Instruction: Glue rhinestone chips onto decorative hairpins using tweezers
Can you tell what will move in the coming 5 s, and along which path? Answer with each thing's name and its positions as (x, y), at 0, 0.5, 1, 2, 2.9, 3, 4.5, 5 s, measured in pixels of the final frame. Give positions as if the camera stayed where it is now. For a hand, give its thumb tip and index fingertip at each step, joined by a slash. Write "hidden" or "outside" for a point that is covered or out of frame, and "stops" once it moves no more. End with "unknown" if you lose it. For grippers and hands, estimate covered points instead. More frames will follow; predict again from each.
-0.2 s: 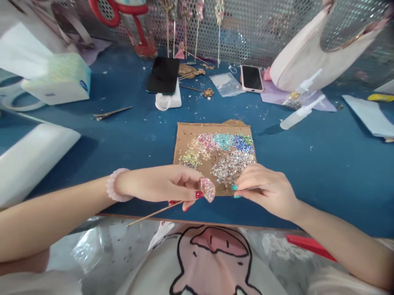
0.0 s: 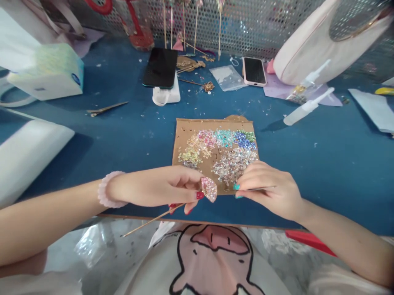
gold hairpin with pink fan-shaped head: (182, 205) (182, 205) (183, 205) (184, 213) (188, 223) stops
metal tweezers: (254, 189) (254, 191) (255, 193) (264, 195) (266, 218) (266, 218) (264, 225) (266, 225)
left hand: (202, 195)/(213, 202) (202, 197)/(213, 202) (202, 198)/(208, 204) (209, 199)/(213, 205) (207, 212)/(212, 222) (206, 214)/(212, 222) (206, 217)/(208, 225) (205, 216)/(209, 225)
right hand: (237, 194)/(239, 194) (237, 195)/(238, 195) (236, 196)/(237, 196) (242, 197)/(243, 198) (240, 216)/(246, 213) (240, 216)/(245, 214) (237, 219)/(242, 216) (242, 218)/(245, 218)

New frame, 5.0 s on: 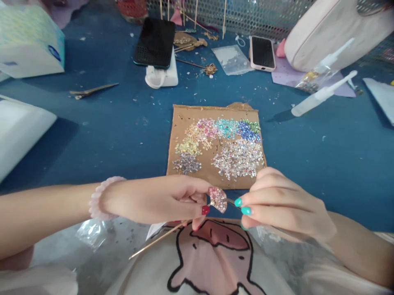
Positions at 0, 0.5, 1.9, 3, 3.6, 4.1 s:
gold hairpin with pink fan-shaped head: (187, 222) (181, 216) (184, 173) (185, 177) stops
metal tweezers: (273, 226) (281, 180) (262, 164) stops
left hand: (204, 213)/(207, 223) (205, 208)/(217, 211) (197, 160)/(199, 168) (199, 164)/(203, 174) (197, 168)/(201, 176) (198, 168)/(198, 176)
right hand: (245, 216)/(249, 217) (254, 183)/(257, 182) (250, 166)/(247, 170) stops

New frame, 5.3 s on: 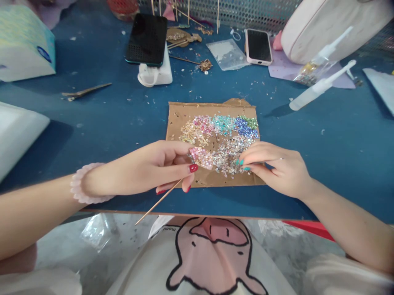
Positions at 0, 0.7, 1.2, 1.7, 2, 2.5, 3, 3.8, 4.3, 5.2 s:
gold hairpin with pink fan-shaped head: (180, 179) (180, 180) (180, 181) (180, 182) (180, 182) (181, 183) (180, 184) (180, 186) stops
metal tweezers: (259, 162) (259, 162) (259, 162) (259, 161) (259, 162) (259, 163) (264, 166) (254, 181) (252, 176) (254, 180)
left hand: (194, 168)/(203, 172) (194, 169)/(203, 174) (194, 170)/(205, 173) (193, 170)/(198, 176) (193, 170)/(200, 175) (196, 171)/(192, 177) (195, 172)/(200, 178) (196, 175)/(197, 182) (196, 176)/(196, 184) (196, 178)/(192, 186)
right hand: (247, 164)/(243, 167) (246, 164)/(243, 167) (247, 164)/(244, 168) (247, 164)/(244, 167) (247, 164)/(243, 168) (247, 164)/(243, 168) (247, 167)/(243, 172) (242, 181)/(236, 184) stops

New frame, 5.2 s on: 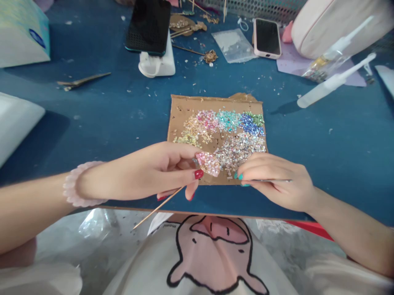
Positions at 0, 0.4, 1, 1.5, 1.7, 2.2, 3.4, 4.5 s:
gold hairpin with pink fan-shaped head: (183, 187) (183, 189) (183, 191) (181, 193) (181, 194) (181, 196) (176, 205) (179, 197)
metal tweezers: (260, 179) (260, 180) (261, 180) (261, 180) (261, 180) (259, 181) (277, 191) (286, 211)
left hand: (199, 176)/(195, 185) (203, 177)/(199, 188) (208, 178)/(207, 188) (204, 181)/(205, 191) (204, 183)/(204, 193) (204, 184)/(209, 191) (194, 195)/(208, 200) (205, 185)/(200, 196)
right hand: (245, 180)/(240, 184) (247, 179)/(242, 184) (247, 179)/(242, 184) (247, 179)/(242, 184) (247, 180)/(241, 184) (245, 181)/(240, 185) (252, 188)/(247, 194) (250, 197)/(241, 202)

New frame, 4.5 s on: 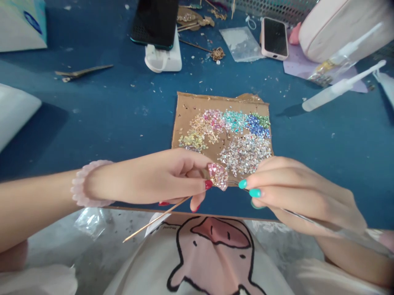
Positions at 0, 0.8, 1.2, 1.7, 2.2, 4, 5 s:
gold hairpin with pink fan-shaped head: (187, 198) (185, 200) (185, 200) (184, 201) (185, 198) (175, 152) (178, 152)
metal tweezers: (302, 217) (293, 215) (296, 219) (292, 215) (306, 195) (264, 158) (267, 156)
left hand: (213, 186)/(209, 198) (213, 190)/(218, 200) (209, 192)/(214, 200) (210, 193)/(217, 200) (212, 187)/(213, 197) (196, 139)/(168, 147) (203, 137)/(174, 154)
right hand: (260, 201)/(255, 206) (256, 197)/(248, 205) (262, 201)/(249, 209) (257, 198)/(248, 206) (262, 187)/(263, 192) (253, 164)/(249, 166) (258, 162)/(255, 165)

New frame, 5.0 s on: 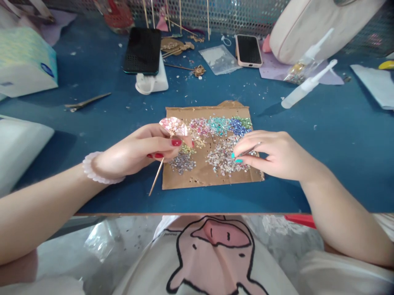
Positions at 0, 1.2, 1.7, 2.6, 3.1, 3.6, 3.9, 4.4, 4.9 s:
gold hairpin with pink fan-shaped head: (164, 157) (167, 159) (167, 160) (173, 175) (184, 198) (185, 205) stops
metal tweezers: (246, 152) (246, 153) (246, 154) (255, 152) (278, 174) (273, 201) (272, 207) (265, 211) (269, 209)
left hand: (184, 143)/(161, 159) (181, 145)/(155, 155) (180, 147)/(155, 154) (188, 162)/(201, 173) (201, 186)/(215, 199) (205, 194)/(187, 217) (204, 197)/(186, 219) (204, 200)/(189, 222) (205, 196)/(191, 217)
right hand: (239, 159)/(238, 162) (240, 159)/(239, 162) (239, 161)/(238, 163) (242, 158)/(240, 161) (247, 174)/(246, 179) (242, 186)/(236, 198) (242, 191)/(233, 201) (240, 193)/(228, 202) (242, 193)/(232, 201)

